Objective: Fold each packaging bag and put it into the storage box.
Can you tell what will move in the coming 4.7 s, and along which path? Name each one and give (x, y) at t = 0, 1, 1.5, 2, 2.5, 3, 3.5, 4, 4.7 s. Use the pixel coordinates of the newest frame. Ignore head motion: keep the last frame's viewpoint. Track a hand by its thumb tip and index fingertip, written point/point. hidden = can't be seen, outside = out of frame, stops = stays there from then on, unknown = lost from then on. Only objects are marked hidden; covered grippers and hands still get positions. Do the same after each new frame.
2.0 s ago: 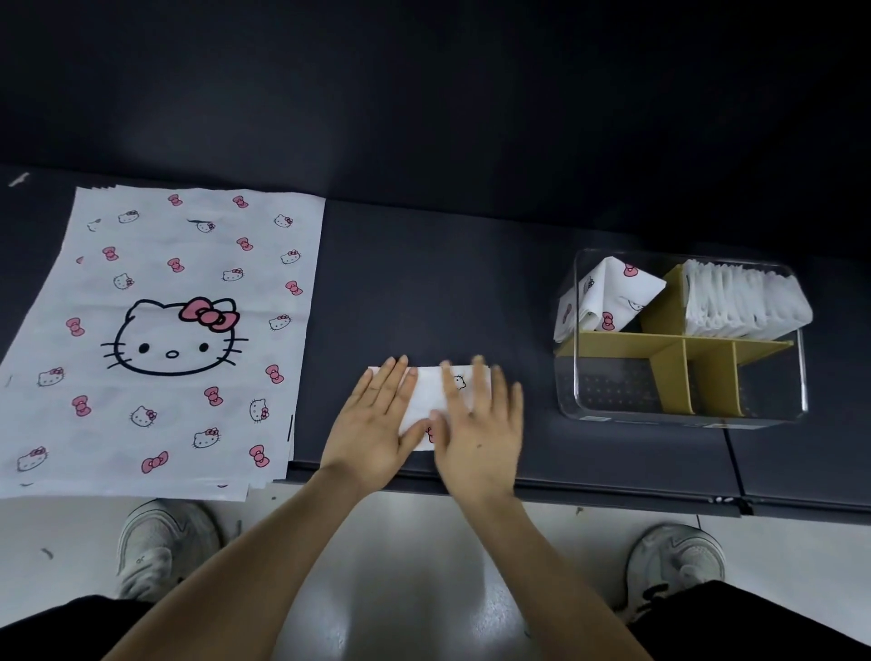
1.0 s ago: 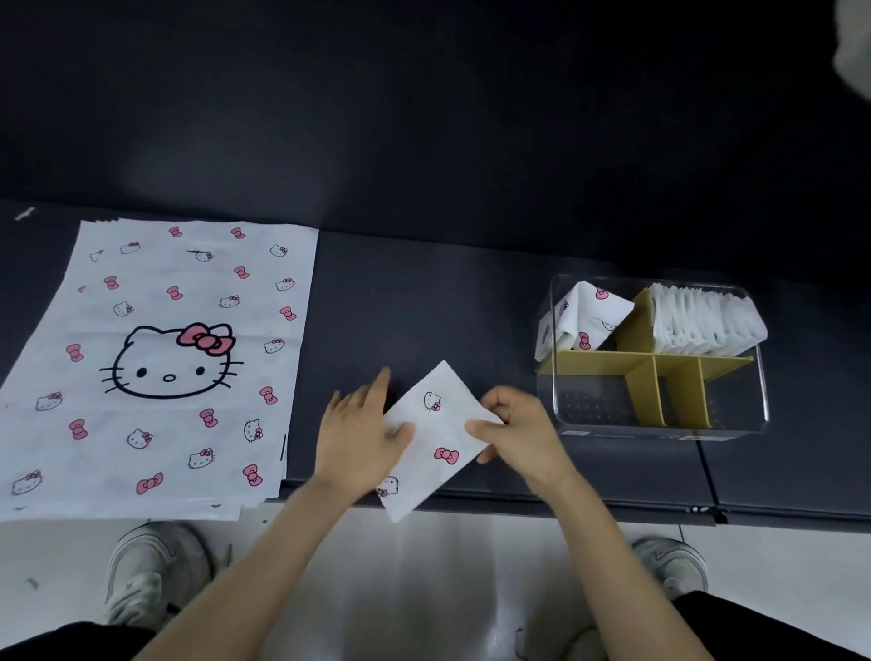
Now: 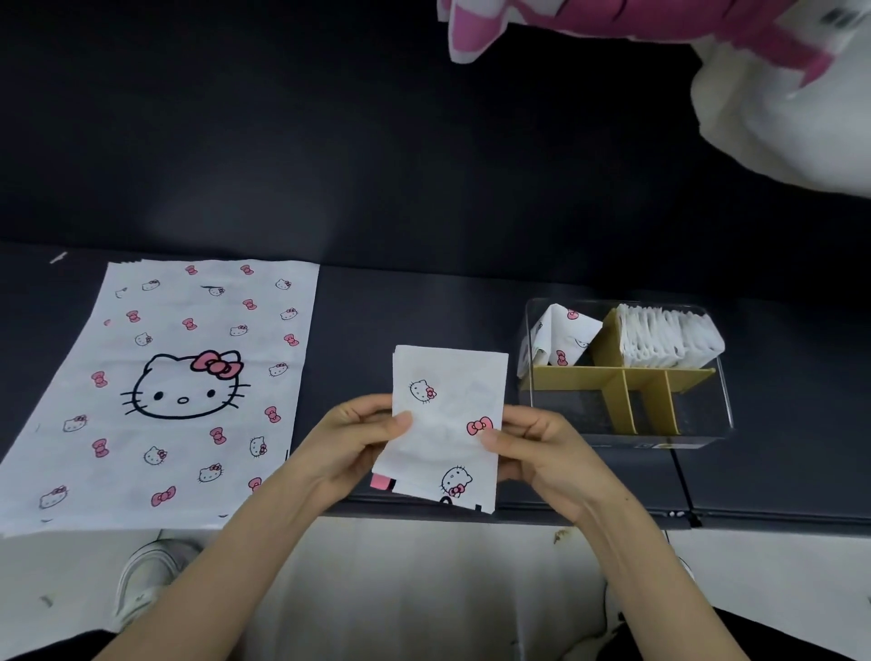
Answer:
white Hello Kitty packaging bag: (444, 428) (583, 388) (664, 361) (570, 336) (542, 335) (558, 333) (588, 322) stops
white Hello Kitty packaging bag: (182, 388) (182, 388) (182, 388) (182, 388) (182, 388) (182, 388) (182, 388) (200, 396) (321, 413)
folded white Hello Kitty bag: (559, 337) (559, 337) (558, 340) (535, 341) (532, 326) (537, 327) (546, 336) stops
left hand: (411, 422)/(423, 408) (575, 378)/(564, 359) (571, 311)/(578, 307) (542, 330)/(550, 320) (545, 332)/(530, 300) (535, 327)/(515, 298) (382, 362)/(376, 338) (245, 466)/(215, 420) (217, 531)/(240, 471)
right hand: (478, 435)/(462, 414) (613, 380)/(607, 376) (703, 349)/(694, 357) (581, 309)/(582, 323) (552, 334)/(539, 332) (559, 330)/(557, 326) (548, 345)/(560, 322) (252, 463)/(264, 411) (376, 447)/(367, 440)

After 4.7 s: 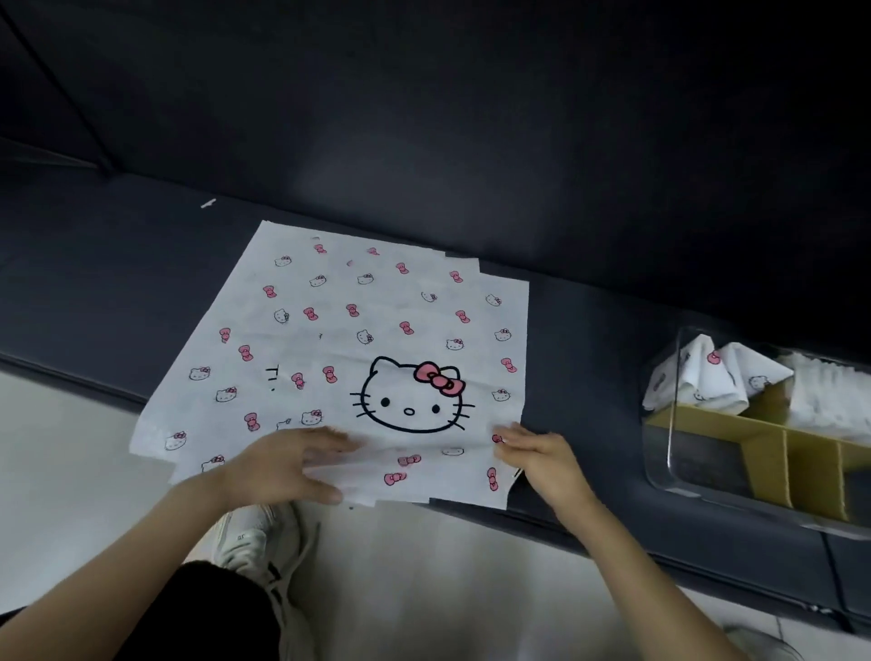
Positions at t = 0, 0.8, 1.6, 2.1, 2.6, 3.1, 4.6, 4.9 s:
white Hello Kitty packaging bag: (408, 395) (470, 443) (475, 440) (473, 439) (485, 448) (454, 435) (477, 452) (480, 451)
left hand: (347, 505)/(360, 446) (401, 358)/(382, 367) (467, 476)/(455, 433) (468, 473)/(453, 433) (495, 541)/(503, 518) (432, 471)/(454, 473) (415, 456)/(441, 414) (476, 439)/(462, 410)
right hand: (489, 452)/(481, 442) (587, 443)/(583, 448) (530, 456)/(539, 427) (567, 528)/(572, 491) (563, 536)/(571, 561) (552, 504)/(552, 517) (549, 419)/(557, 446) (546, 418)/(553, 443)

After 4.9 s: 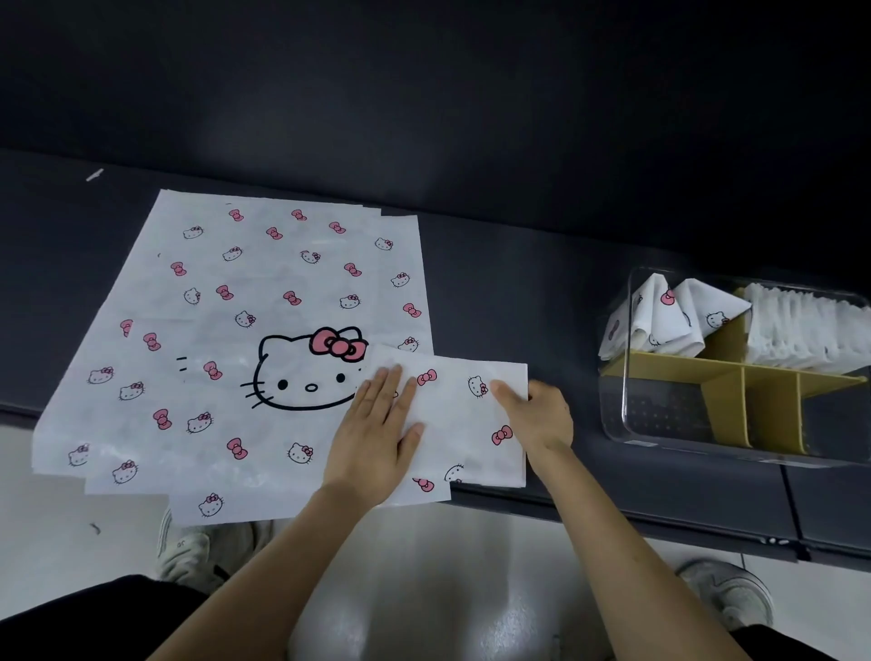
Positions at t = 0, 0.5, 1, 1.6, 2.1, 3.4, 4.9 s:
white Hello Kitty packaging bag: (444, 417) (442, 412) (438, 417) (441, 415) (440, 429) (472, 414) (476, 412)
left hand: (420, 413)/(407, 382) (417, 414)/(392, 382) (426, 422)/(409, 376) (426, 423)/(409, 375) (425, 430)/(424, 380) (430, 405)/(419, 422) (464, 410)/(459, 375)
right hand: (497, 380)/(506, 406) (502, 384)/(521, 414) (444, 434)/(446, 406) (468, 374)/(473, 338) (485, 408)/(489, 390) (517, 410)/(523, 433) (513, 414)/(526, 427)

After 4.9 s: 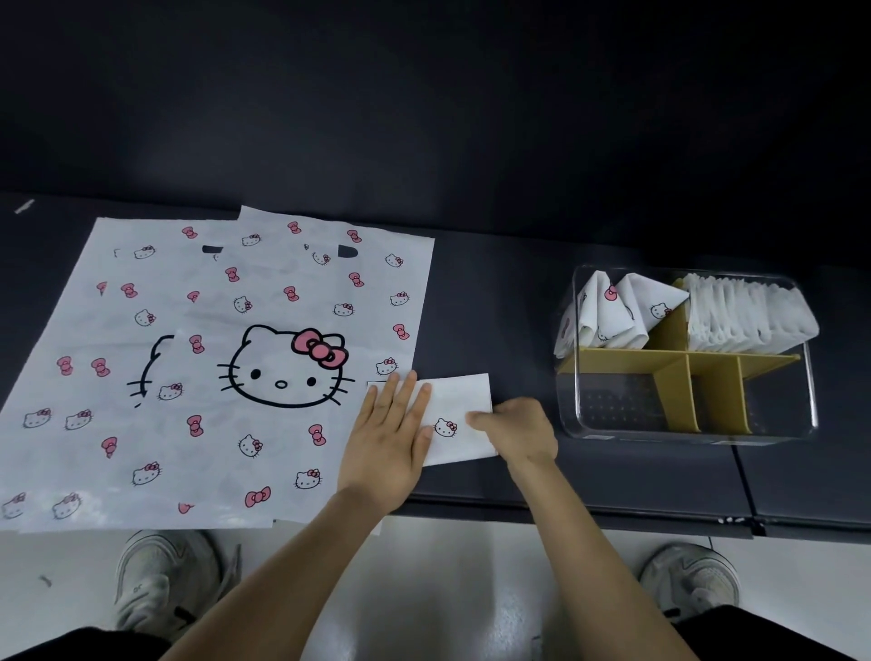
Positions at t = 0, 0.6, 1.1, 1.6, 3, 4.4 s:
white Hello Kitty packaging bag: (653, 301) (653, 301) (653, 301) (653, 301) (653, 301) (615, 318)
white Hello Kitty packaging bag: (437, 421) (441, 419) (443, 422) (438, 429) (439, 422) (670, 305)
left hand: (425, 420)/(418, 385) (440, 426)/(429, 386) (418, 450)/(434, 433) (399, 415)/(399, 421) (434, 412)/(395, 374) (639, 321)/(620, 323)
right hand: (473, 420)/(486, 431) (467, 425)/(485, 431) (485, 483)/(512, 407) (462, 414)/(484, 451) (449, 418)/(467, 438) (698, 289)/(697, 302)

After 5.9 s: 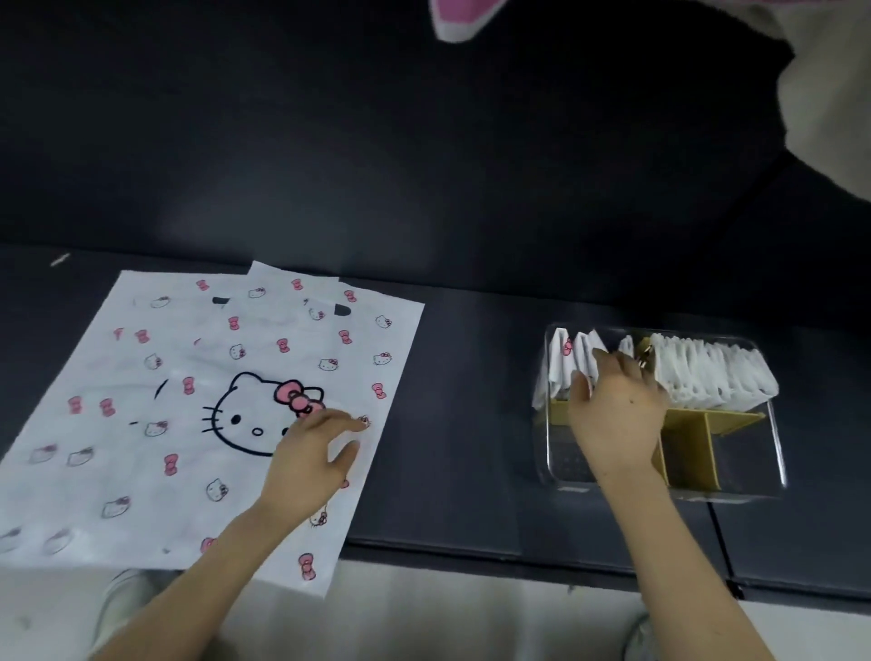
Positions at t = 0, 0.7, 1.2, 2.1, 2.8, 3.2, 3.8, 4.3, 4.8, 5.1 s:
white Hello Kitty packaging bag: (261, 418) (264, 420) (347, 448) (381, 494) (380, 464) (392, 464) stops
left hand: (353, 443)/(363, 430) (201, 399)/(165, 383) (238, 426)/(232, 432) (268, 486)/(302, 502) (262, 466)/(256, 470) (267, 464)/(252, 445) (343, 489)/(335, 446) (359, 503)/(341, 446) stops
right hand: (585, 374)/(601, 362) (350, 424)/(384, 389) (418, 449)/(438, 404) (393, 530)/(393, 535) (450, 431)/(453, 431) (492, 432)/(501, 443) (487, 420)/(501, 445) (375, 501)/(380, 470) (487, 519)/(511, 499) (471, 537)/(472, 543)

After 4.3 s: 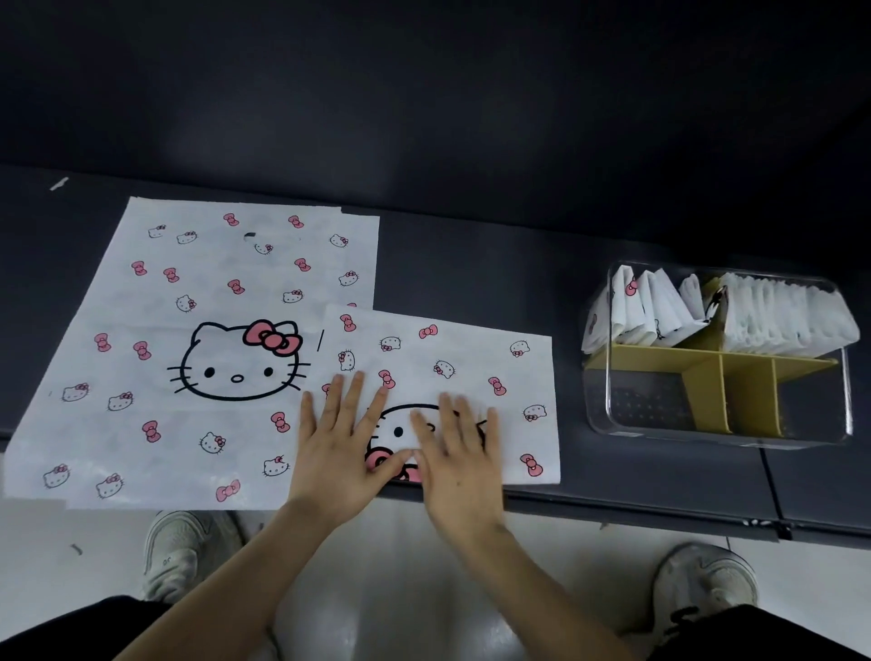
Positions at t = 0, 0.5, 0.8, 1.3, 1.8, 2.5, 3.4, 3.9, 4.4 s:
white Hello Kitty packaging bag: (433, 399) (431, 402) (434, 402) (438, 393) (447, 412) (456, 424) (451, 413) stops
left hand: (407, 445)/(383, 388) (404, 443)/(378, 384) (402, 444)/(382, 388) (447, 478)/(455, 451) (377, 431)/(391, 452) (383, 416)/(365, 372) (365, 418)/(379, 388) (437, 443)/(414, 394) (441, 451)/(430, 392)
right hand: (424, 442)/(425, 413) (539, 462)/(561, 443) (523, 479)/(525, 485) (488, 472)/(495, 482) (523, 416)/(549, 394) (526, 431)/(531, 425) (528, 405)/(527, 386) (475, 423)/(488, 390) (497, 392)/(507, 382)

